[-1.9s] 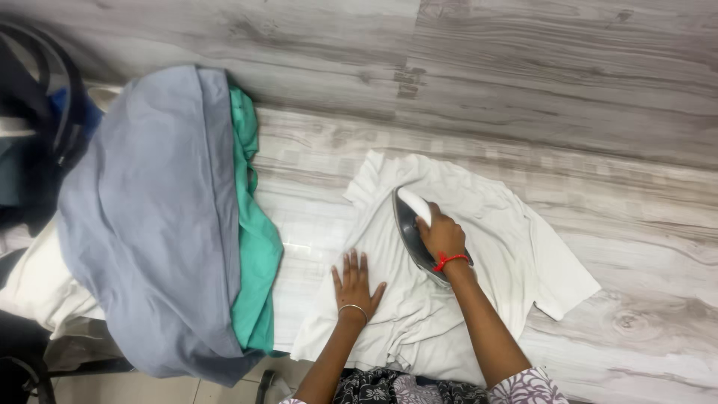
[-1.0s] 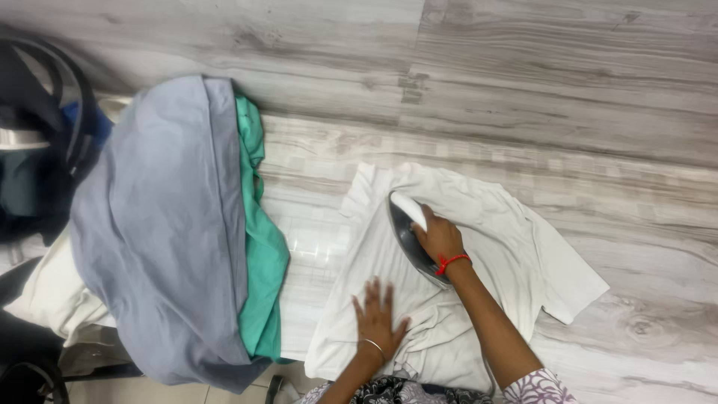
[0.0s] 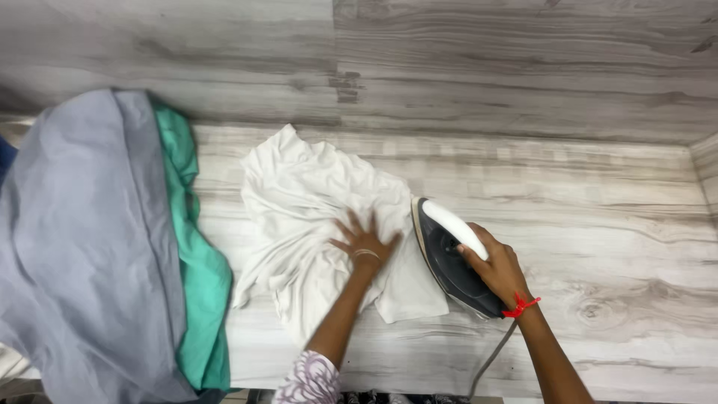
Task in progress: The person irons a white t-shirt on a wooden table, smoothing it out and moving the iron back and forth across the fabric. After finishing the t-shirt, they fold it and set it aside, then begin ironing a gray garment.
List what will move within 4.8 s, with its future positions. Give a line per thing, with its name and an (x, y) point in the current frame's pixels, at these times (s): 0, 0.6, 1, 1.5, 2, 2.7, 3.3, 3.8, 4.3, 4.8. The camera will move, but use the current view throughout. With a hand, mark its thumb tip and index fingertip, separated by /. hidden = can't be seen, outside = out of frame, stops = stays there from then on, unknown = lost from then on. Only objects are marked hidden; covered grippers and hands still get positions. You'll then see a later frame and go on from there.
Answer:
black iron with white handle: (459, 257) (468, 260) (454, 264) (448, 263) (385, 273) (406, 259) (411, 251) (426, 244) (517, 270) (546, 270)
white t-shirt with purple print: (331, 230) (322, 258) (310, 254) (312, 263) (307, 251) (307, 251) (307, 251) (307, 251) (307, 251) (327, 281)
left hand: (399, 235)/(371, 211) (274, 313)/(296, 290) (391, 300)/(380, 266) (366, 280)/(353, 252) (367, 300)/(349, 265) (372, 305)/(352, 265) (374, 307)/(354, 266) (373, 308)/(354, 268) (409, 278)/(374, 249) (390, 352)/(395, 349)
right hand: (458, 248)/(464, 226) (465, 247)/(470, 226) (449, 252)/(456, 232) (444, 248)/(452, 229) (376, 264)/(381, 238) (404, 243)/(417, 220) (409, 234)/(422, 211) (424, 227)/(434, 203) (513, 255)/(521, 229) (488, 258)/(485, 231)

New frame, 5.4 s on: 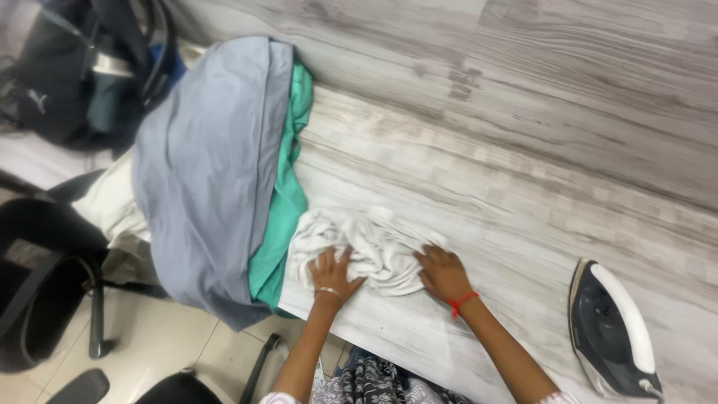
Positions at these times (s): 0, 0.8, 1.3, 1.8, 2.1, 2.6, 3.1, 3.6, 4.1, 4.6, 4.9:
white t-shirt with purple print: (368, 249) (418, 274) (410, 280) (443, 328) (431, 303) (447, 239) (433, 226) (434, 228) (444, 216) (425, 228) (423, 225)
left hand: (364, 280)/(348, 247) (303, 222)/(300, 219) (349, 288)/(362, 263) (332, 247)/(336, 235) (316, 197)/(331, 174) (382, 215)/(370, 183) (349, 234)/(346, 212) (350, 252)/(331, 245) (381, 217)/(355, 198) (300, 234)/(300, 231) (353, 276)/(342, 269)
right hand: (421, 275)/(415, 252) (458, 336)/(468, 317) (468, 326)/(471, 305) outside/(554, 393) (616, 353)/(615, 319) (489, 247)/(496, 224) (490, 313)/(499, 296) (471, 338)/(473, 331) (487, 326)/(489, 323) (508, 323)/(509, 317) (493, 334)/(490, 318)

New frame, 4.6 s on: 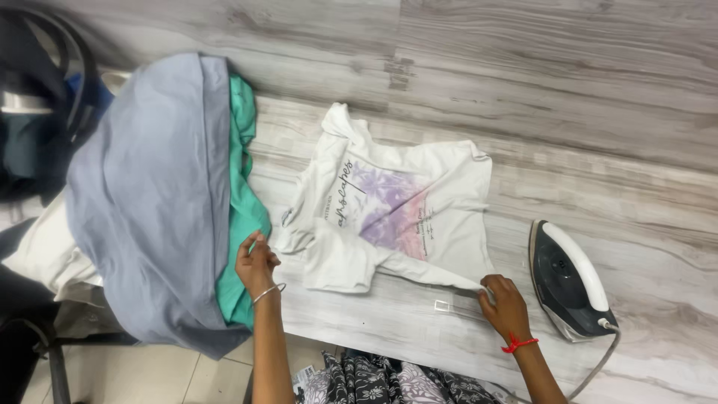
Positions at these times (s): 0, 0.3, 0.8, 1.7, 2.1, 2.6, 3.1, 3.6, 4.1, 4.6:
black iron with white handle: (569, 282) (569, 282) (569, 282) (569, 282) (569, 282) (569, 282) (569, 282) (569, 282) (568, 272) (585, 283)
white t-shirt with purple print: (393, 213) (391, 211) (391, 242) (403, 259) (408, 244) stops
left hand: (270, 237)/(270, 234) (330, 271)/(319, 266) (273, 339)/(261, 319) (381, 221)/(375, 193) (364, 182)/(353, 158) (377, 229)/(364, 201) (375, 240)/(360, 210) (369, 302)/(361, 267) (463, 362)/(469, 323) (445, 358)/(474, 341)
right hand: (481, 290)/(482, 284) (470, 303)/(465, 288) (481, 343)/(480, 328) (468, 253)/(478, 238) (478, 205)/(482, 185) (452, 229)/(460, 208) (461, 239)/(469, 216) (471, 322)/(489, 296) (572, 266)/(597, 247) (594, 279)/(600, 262)

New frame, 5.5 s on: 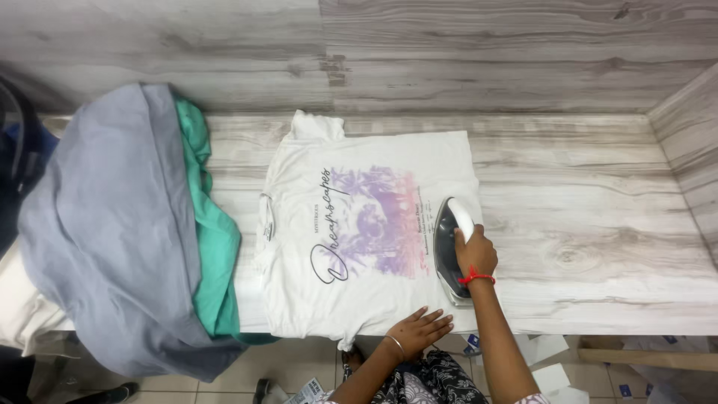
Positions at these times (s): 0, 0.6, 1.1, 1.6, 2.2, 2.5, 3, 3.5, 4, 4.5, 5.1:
black iron with white handle: (458, 249) (441, 238) (419, 258) (421, 228) (415, 202) (419, 209) (441, 189) (419, 193) (431, 184) (367, 209) (343, 196)
left hand: (422, 349)/(452, 324) (428, 348)/(452, 327) (353, 235)/(338, 213) (346, 243)/(325, 218) (346, 243)/(325, 218) (347, 243)/(325, 218) (347, 242)/(322, 217) (321, 228)/(294, 209) (316, 225)/(287, 202) (314, 225)/(282, 203) (291, 230)/(267, 204)
right hand: (457, 229)/(474, 232) (439, 221)/(454, 217) (411, 257)/(415, 241) (414, 221)/(424, 209) (412, 188)/(426, 172) (419, 206)/(412, 185) (442, 173)/(457, 160) (419, 187)/(418, 168) (428, 176)/(426, 157) (363, 202)/(365, 179) (343, 195)/(342, 173)

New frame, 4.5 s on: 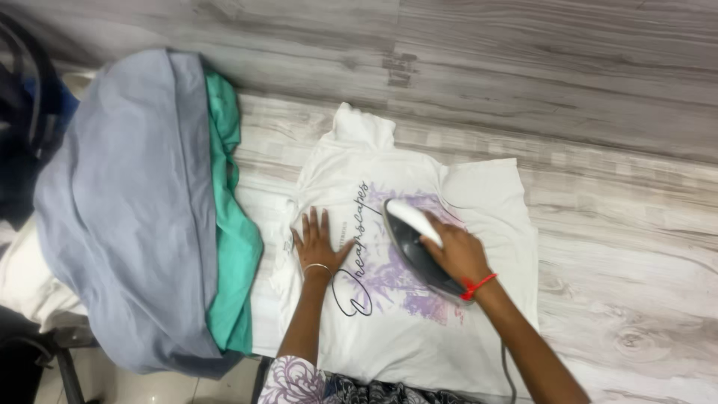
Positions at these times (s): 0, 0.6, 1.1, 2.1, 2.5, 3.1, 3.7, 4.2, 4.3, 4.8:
black iron with white handle: (426, 249) (394, 224) (370, 199) (328, 189) (340, 205) (401, 245) (525, 296) (626, 316) (635, 318) (635, 318)
white t-shirt with purple print: (409, 260) (409, 260) (409, 260) (411, 264) (409, 264) (409, 264) (409, 264) (409, 264) (409, 264) (397, 233)
left hand: (355, 241)/(322, 210) (329, 243)/(306, 208) (331, 245)/(295, 207) (293, 190)/(287, 178) (313, 217)/(303, 192) (312, 216)/(301, 190) (363, 246)/(343, 219) (382, 329)/(344, 309) (377, 325)/(335, 309) (404, 222)/(369, 199)
right hand: (423, 239)/(428, 209) (397, 220)/(400, 192) (375, 188)/(385, 165) (333, 189)/(337, 162) (344, 209)/(341, 183) (404, 240)/(411, 210) (524, 275)/(534, 250) (619, 291)/(646, 265) (574, 287)/(588, 261) (385, 337)/(393, 299)

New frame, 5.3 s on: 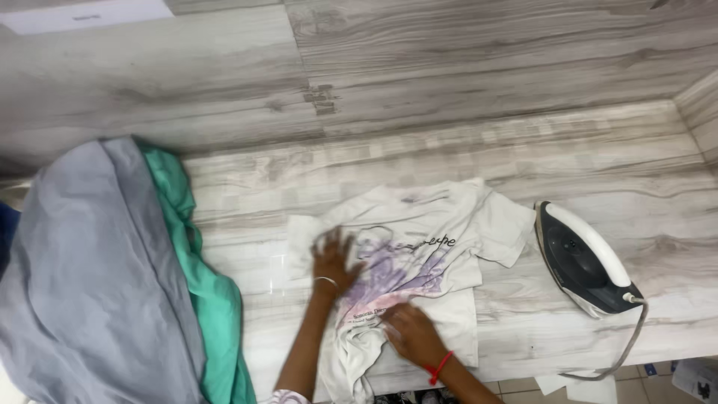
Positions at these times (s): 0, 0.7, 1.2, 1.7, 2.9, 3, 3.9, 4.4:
black iron with white handle: (583, 259) (583, 259) (578, 258) (538, 253) (467, 229) (469, 234) (555, 252) (585, 260)
white t-shirt with purple print: (398, 269) (366, 266) (363, 275) (363, 275) (363, 275) (363, 275) (363, 275) (361, 284)
left hand: (367, 263)/(350, 232) (422, 298)/(412, 260) (440, 296)/(422, 259) (428, 238)/(418, 211) (430, 246)/(412, 215) (430, 246)/(413, 215) (428, 250)/(413, 219) (395, 337)/(354, 326)
right hand: (383, 331)/(379, 317) (512, 266)/(514, 253) (577, 247)/(584, 218) (540, 245)/(545, 215) (462, 220)/(473, 195) (464, 228)/(473, 201) (557, 237)/(573, 213) (431, 261)/(418, 234)

